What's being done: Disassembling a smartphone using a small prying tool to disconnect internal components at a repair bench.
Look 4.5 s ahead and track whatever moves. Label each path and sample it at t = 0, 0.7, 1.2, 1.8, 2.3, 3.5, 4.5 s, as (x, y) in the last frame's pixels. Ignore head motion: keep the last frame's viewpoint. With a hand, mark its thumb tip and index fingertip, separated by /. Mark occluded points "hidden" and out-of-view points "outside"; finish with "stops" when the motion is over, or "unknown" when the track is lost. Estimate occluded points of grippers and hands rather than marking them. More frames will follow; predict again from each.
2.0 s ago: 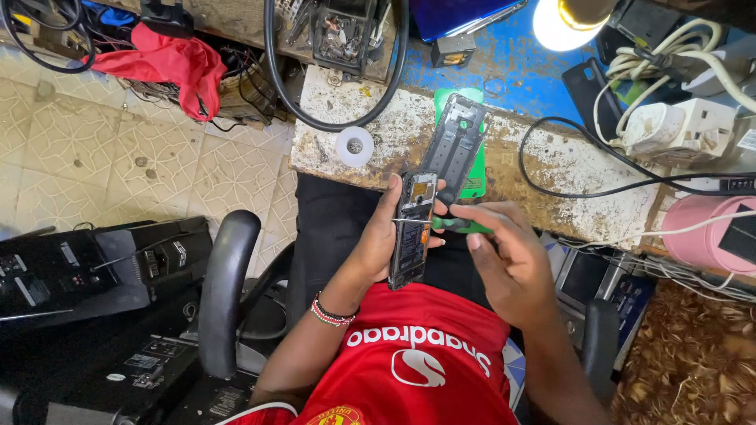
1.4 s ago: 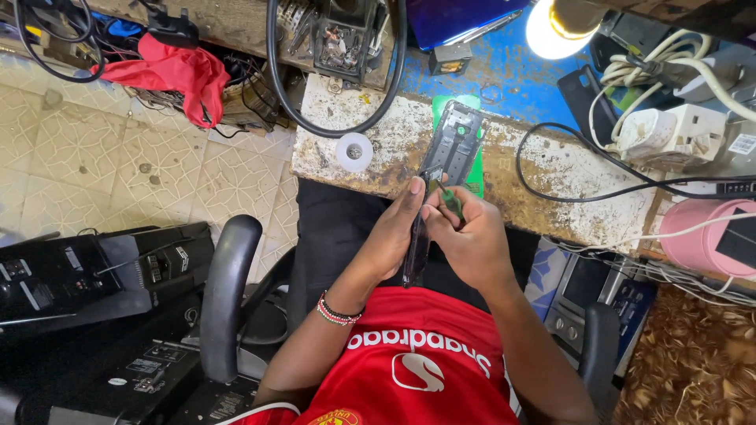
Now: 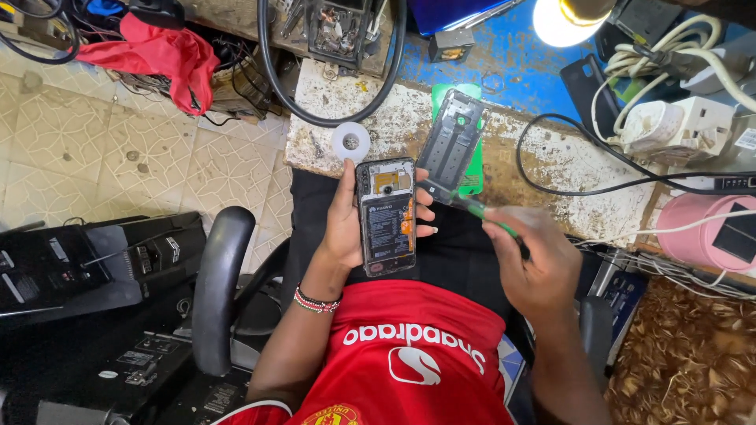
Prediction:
opened smartphone with exposed battery: (386, 217) (395, 221) (396, 221) (398, 222) (397, 222) (410, 206) (409, 230)
green-handled screwdriver: (468, 205) (458, 222) (461, 219) (463, 217) (462, 220) (496, 203) (505, 232)
left hand: (347, 162)/(427, 173) (369, 180)/(429, 177) (362, 168)/(432, 172) (364, 168)/(435, 173) (364, 167)/(435, 173) (379, 147)/(455, 160) (373, 169)/(461, 183)
right hand: (488, 225)/(487, 209) (479, 238)/(487, 237) (486, 231)/(482, 207) (486, 232)/(480, 216) (466, 242)/(476, 217) (508, 215)/(508, 204) (517, 250)/(528, 243)

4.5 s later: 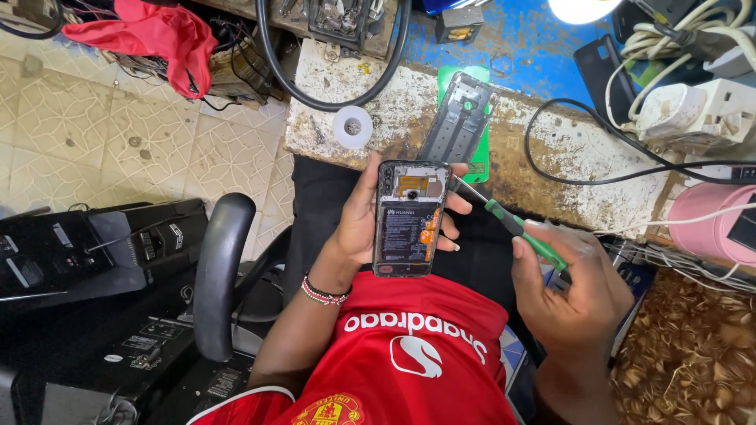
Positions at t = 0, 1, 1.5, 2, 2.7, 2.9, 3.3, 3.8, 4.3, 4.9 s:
green-handled screwdriver: (510, 221) (506, 223) (504, 221) (500, 220) (490, 208) (489, 200) (487, 191) (492, 192) (491, 194) (496, 184)
left hand: (373, 154)/(465, 169) (374, 158)/(463, 171) (375, 159)/(462, 174) (378, 162)/(465, 174) (392, 172)/(448, 158) (390, 164)/(446, 157) (388, 159)/(443, 154) (390, 157)/(443, 154) (387, 153)/(447, 157) (382, 140)/(450, 146)
right hand: (522, 239)/(534, 232) (524, 244)/(533, 232) (523, 242)/(533, 232) (515, 239)/(522, 227) (490, 226)/(511, 212) (491, 221)/(513, 186) (510, 207)/(506, 188) (510, 199)/(510, 185) (514, 203)/(510, 193) (510, 190)/(507, 179)

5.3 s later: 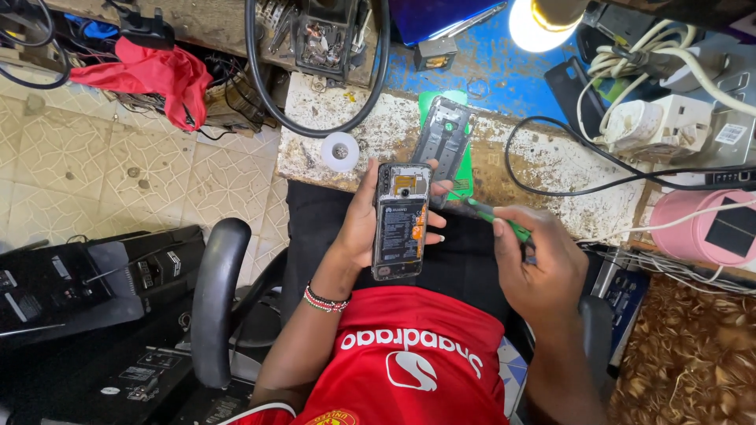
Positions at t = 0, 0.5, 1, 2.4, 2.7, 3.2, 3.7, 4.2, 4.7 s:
opened smartphone with exposed battery: (400, 221) (404, 234) (405, 237) (409, 241) (408, 243) (411, 252) (412, 269) stops
green-handled screwdriver: (482, 211) (458, 219) (462, 223) (464, 225) (462, 227) (471, 218) (434, 246) (426, 249) (495, 189)
left hand: (373, 159)/(439, 165) (384, 177)/(443, 176) (394, 183)/(442, 177) (400, 188)/(444, 176) (398, 188)/(447, 179) (394, 191)/(461, 193) (418, 208)/(459, 241) (420, 209)/(453, 242) (407, 200)/(473, 221)
right hand: (500, 219)/(495, 208) (478, 236)/(473, 221) (487, 240)/(483, 223) (489, 247)/(485, 225) (485, 252)/(484, 231) (500, 247)/(499, 216) (434, 213)/(432, 206) (434, 210)/(434, 206) (510, 220)/(518, 195)

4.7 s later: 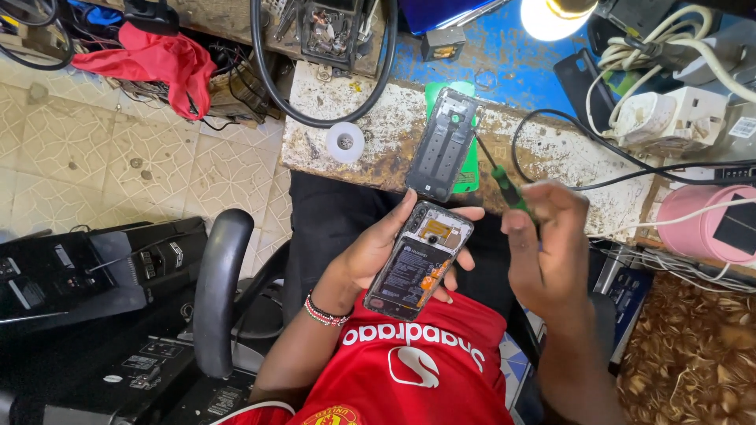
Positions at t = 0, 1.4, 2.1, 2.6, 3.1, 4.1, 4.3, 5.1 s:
green-handled screwdriver: (503, 181) (466, 238) (466, 233) (470, 234) (472, 234) (487, 231) (487, 224) (482, 230)
left hand: (413, 192)/(480, 214) (414, 194)/(464, 181) (410, 194)/(465, 184) (409, 192)/(462, 181) (407, 190)/(462, 181) (404, 188)/(473, 195) stops
right hand: (519, 212)/(527, 188) (479, 269)/(472, 260) (493, 264)/(484, 246) (493, 260)/(492, 233) (483, 261)/(491, 234) (513, 255)/(513, 241) (514, 253)/(511, 226) (515, 253)/(513, 220)

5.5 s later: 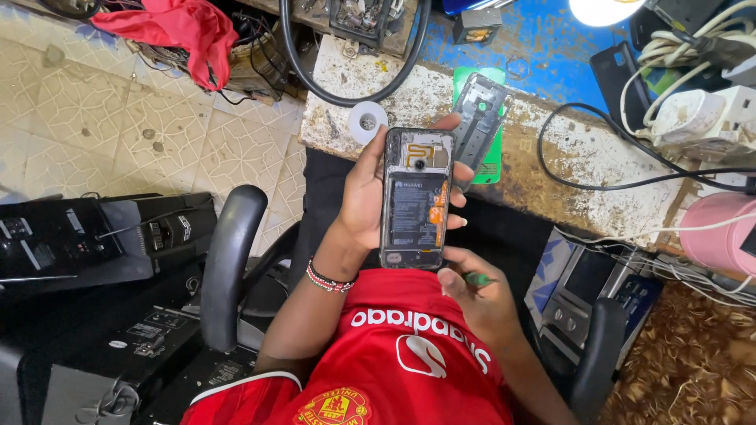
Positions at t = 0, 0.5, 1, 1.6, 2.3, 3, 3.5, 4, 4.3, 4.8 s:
opened smartphone with exposed battery: (417, 198) (434, 178) (436, 179) (433, 179) (412, 171) (425, 178) (434, 199) (439, 208) (437, 209) (411, 203)
green-handled screwdriver: (476, 280) (496, 270) (502, 272) (495, 265) (540, 254) (454, 271) (473, 282) (478, 291) (475, 293) (554, 187)
left hand: (384, 129)/(458, 122) (393, 145)/(483, 152) (395, 146)/(487, 154) (391, 147)/(483, 153) (371, 142)/(463, 146) (382, 147)/(473, 153) (399, 168)/(489, 186) (404, 176)/(493, 197) (398, 175)/(491, 199) (376, 170)/(464, 185)
right hand: (444, 272)/(430, 252) (459, 253)/(447, 242) (460, 254)/(449, 250) (461, 262)/(460, 228) (530, 275)/(536, 243) (454, 254)/(451, 238) (461, 267)/(458, 257) (458, 273)/(460, 265) (458, 277)/(461, 266) (557, 196)/(558, 176)

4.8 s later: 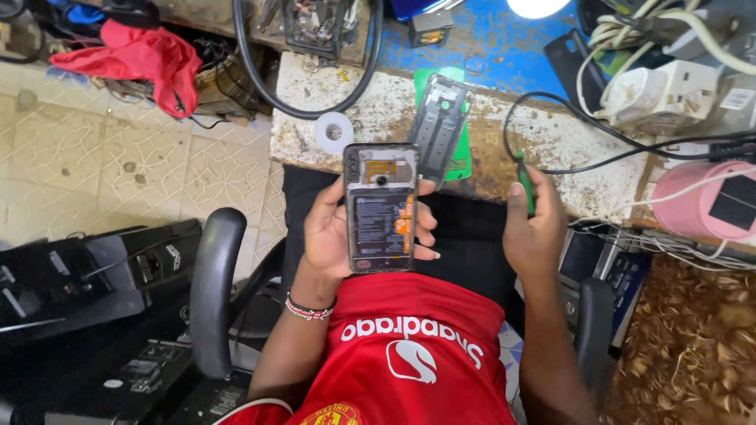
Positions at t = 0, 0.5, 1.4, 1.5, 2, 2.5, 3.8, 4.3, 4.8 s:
opened smartphone with exposed battery: (380, 208) (385, 212) (396, 217) (396, 217) (396, 216) (411, 228) (417, 230) stops
green-handled screwdriver: (523, 177) (500, 153) stops
small black prying tool: hidden hidden hidden hidden outside (489, 227) (457, 209) stops
left hand: (341, 180)/(430, 185) (348, 187)/(433, 188) (362, 190)/(443, 195) (362, 189)/(442, 194) (362, 188)/(442, 193) (376, 199)/(455, 204) (383, 210)/(446, 221) (380, 199)/(454, 225) (386, 210)/(447, 218)
right hand: (524, 186)/(523, 166) (554, 170)/(564, 152) outside outside outside (506, 237)/(512, 225) (466, 218)/(462, 207) (460, 214)/(456, 206) (463, 212)/(459, 204)

